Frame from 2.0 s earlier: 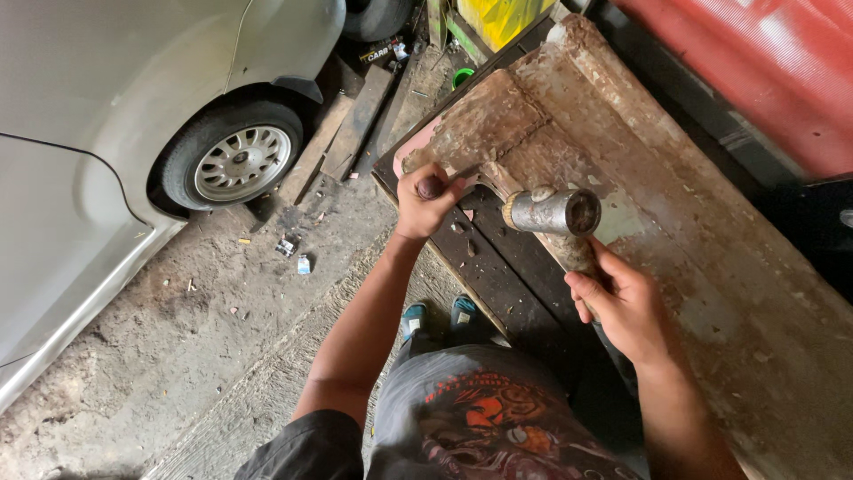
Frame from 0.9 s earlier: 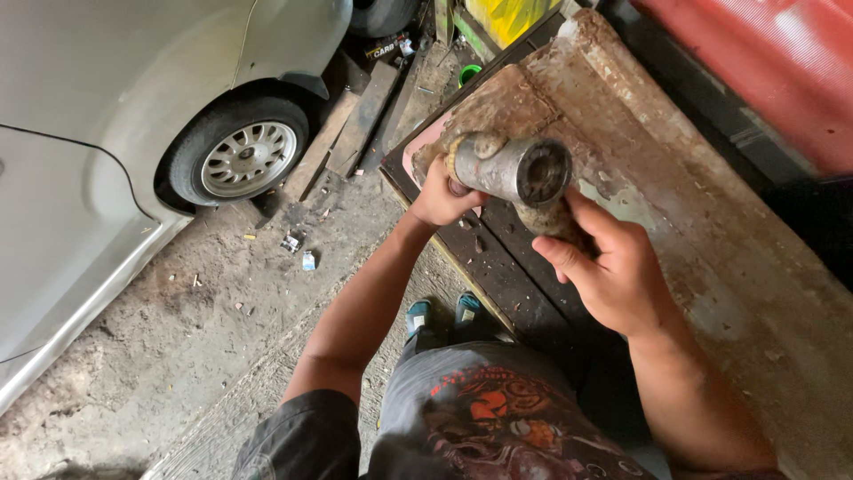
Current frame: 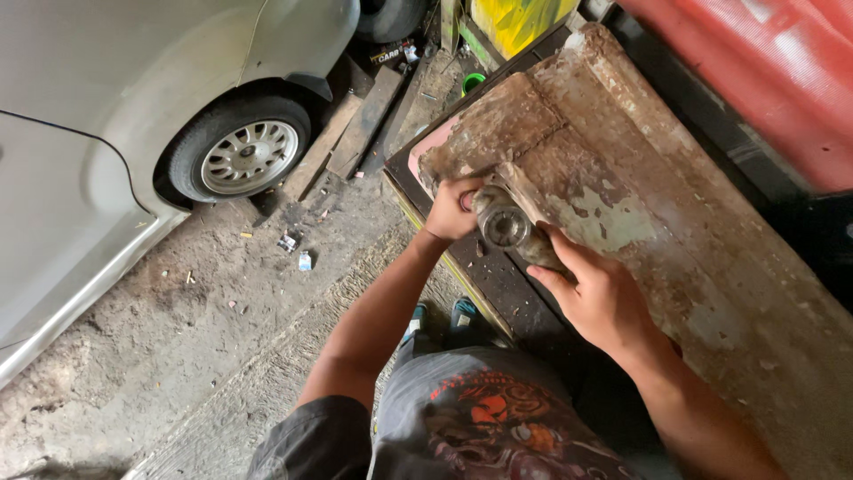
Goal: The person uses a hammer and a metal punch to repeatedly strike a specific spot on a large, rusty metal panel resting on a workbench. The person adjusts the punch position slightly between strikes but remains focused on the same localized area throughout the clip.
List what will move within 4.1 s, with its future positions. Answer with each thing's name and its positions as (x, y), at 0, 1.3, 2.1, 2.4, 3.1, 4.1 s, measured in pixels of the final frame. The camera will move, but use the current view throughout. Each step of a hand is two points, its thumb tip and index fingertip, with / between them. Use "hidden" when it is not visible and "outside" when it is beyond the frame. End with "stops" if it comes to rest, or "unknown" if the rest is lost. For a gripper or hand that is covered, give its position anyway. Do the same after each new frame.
metal-headed hammer: (517, 233) (592, 244) (533, 242) (562, 239) (580, 249) (591, 264)
metal punch with dark red handle: (468, 201) (426, 222) (397, 223) (400, 221) (487, 194) (519, 201)
left hand: (494, 203)/(494, 196) (452, 217)/(441, 220) (429, 216)/(416, 220) (430, 215)/(418, 219) (490, 210)/(493, 196) (511, 211)/(517, 206)
right hand: (535, 273)/(547, 228) (592, 287)/(600, 241) (543, 281)/(553, 231) (565, 282)/(573, 235) (581, 293)/(591, 247) (591, 305)/(601, 263)

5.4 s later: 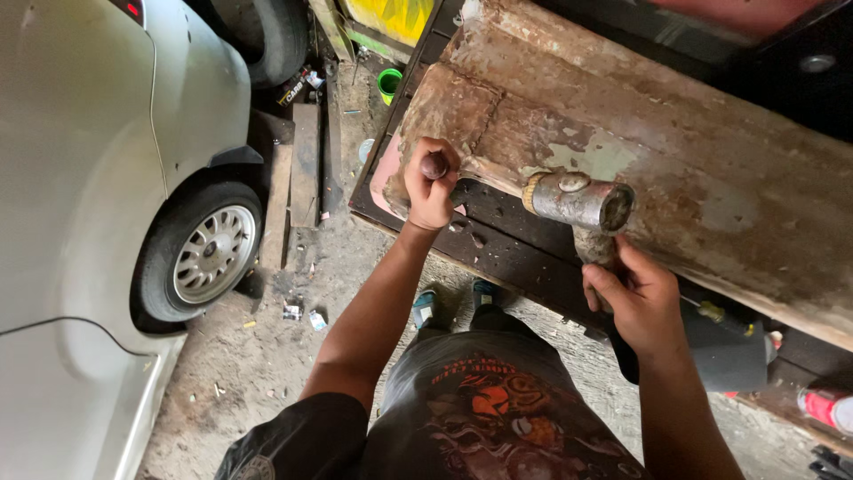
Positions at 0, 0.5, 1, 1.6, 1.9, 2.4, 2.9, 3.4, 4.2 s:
metal-headed hammer: (588, 224) (606, 209) (593, 166) (588, 140) (590, 148) (563, 137) (557, 152) (549, 167) (542, 153)
metal punch with dark red handle: (435, 165) (453, 174) (475, 162) (479, 159) (486, 153) (485, 141) (471, 153) (460, 164) (468, 161)
left hand: (451, 172)/(447, 157) (471, 185)/(462, 176) (491, 173)/(498, 159) (490, 168)/(477, 163) (498, 162)/(491, 158) (503, 157)/(508, 148) (487, 163)/(489, 151) (478, 170)/(472, 163) (486, 166)/(481, 162)
right hand: (589, 270)/(597, 224) (613, 253)/(611, 207) (596, 217)/(594, 167) (597, 194)/(599, 135) (598, 202)/(605, 139) (573, 189)/(570, 150) (569, 199)/(566, 152) (566, 216)/(564, 164) (550, 196)/(553, 145)

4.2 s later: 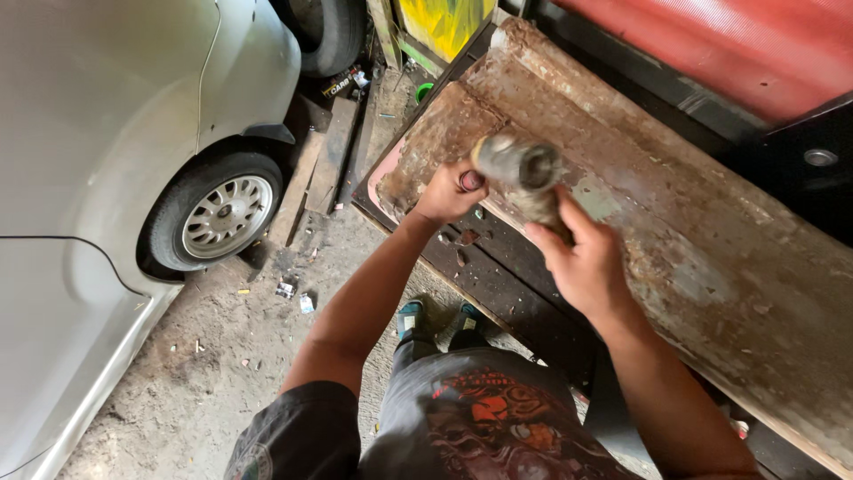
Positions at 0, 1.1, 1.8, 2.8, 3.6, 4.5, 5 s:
metal-headed hammer: (530, 184) (534, 141) (570, 177) (593, 199) (579, 201) (578, 207) (508, 192)
metal punch with dark red handle: (471, 180) (501, 157) (430, 222) (492, 262) (431, 192) (465, 191) (468, 186)
left hand: (487, 189)/(483, 184) (509, 173)/(512, 155) (456, 216)/(449, 217) (515, 278)/(512, 277) (455, 185)/(443, 187) (475, 200)/(469, 196) (484, 203)/(482, 196)
right hand: (529, 226)/(543, 178) (530, 182)/(534, 144) (563, 219)/(567, 180) (585, 236)/(587, 202) (574, 241)/(574, 206) (575, 246)/(576, 209) (520, 238)/(530, 191)

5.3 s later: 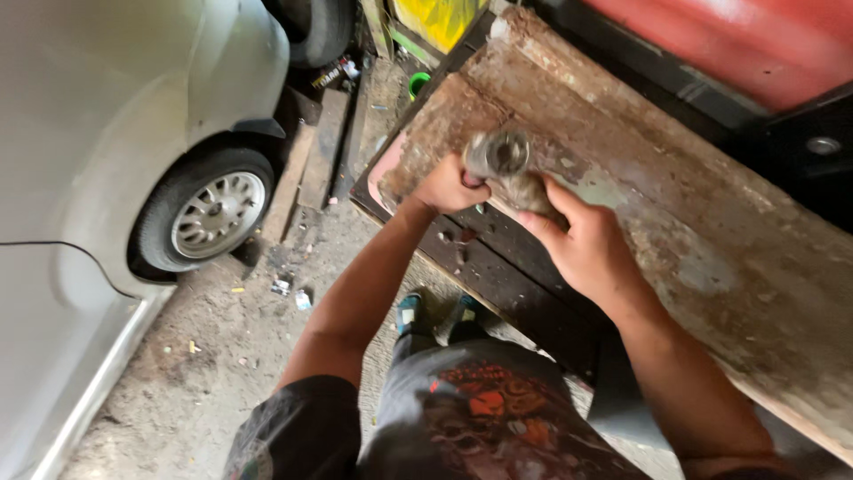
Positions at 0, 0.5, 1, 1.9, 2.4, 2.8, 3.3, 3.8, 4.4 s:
metal-headed hammer: (513, 173) (521, 169) (575, 160) (609, 193) (589, 201) (590, 202) (517, 198) (538, 183) (536, 175)
metal punch with dark red handle: (472, 177) (479, 176) (472, 178) (456, 192) (460, 181) (470, 172) (474, 177) (477, 182) (484, 181)
left hand: (486, 191)/(485, 185) (493, 187)/(489, 182) (485, 188)/(476, 182) (479, 195)/(471, 197) (475, 188)/(468, 186) (480, 188)/(475, 181) (490, 204)/(491, 191) (490, 197)/(485, 192) (493, 196)/(496, 185)
right hand: (521, 215)/(531, 169) (525, 219)/(531, 175) (567, 214)/(573, 169) (601, 238)/(601, 202) (582, 247)/(584, 205) (585, 248)/(587, 203) (530, 245)/(543, 199) (539, 235)/(551, 186) (531, 227)/(540, 181)

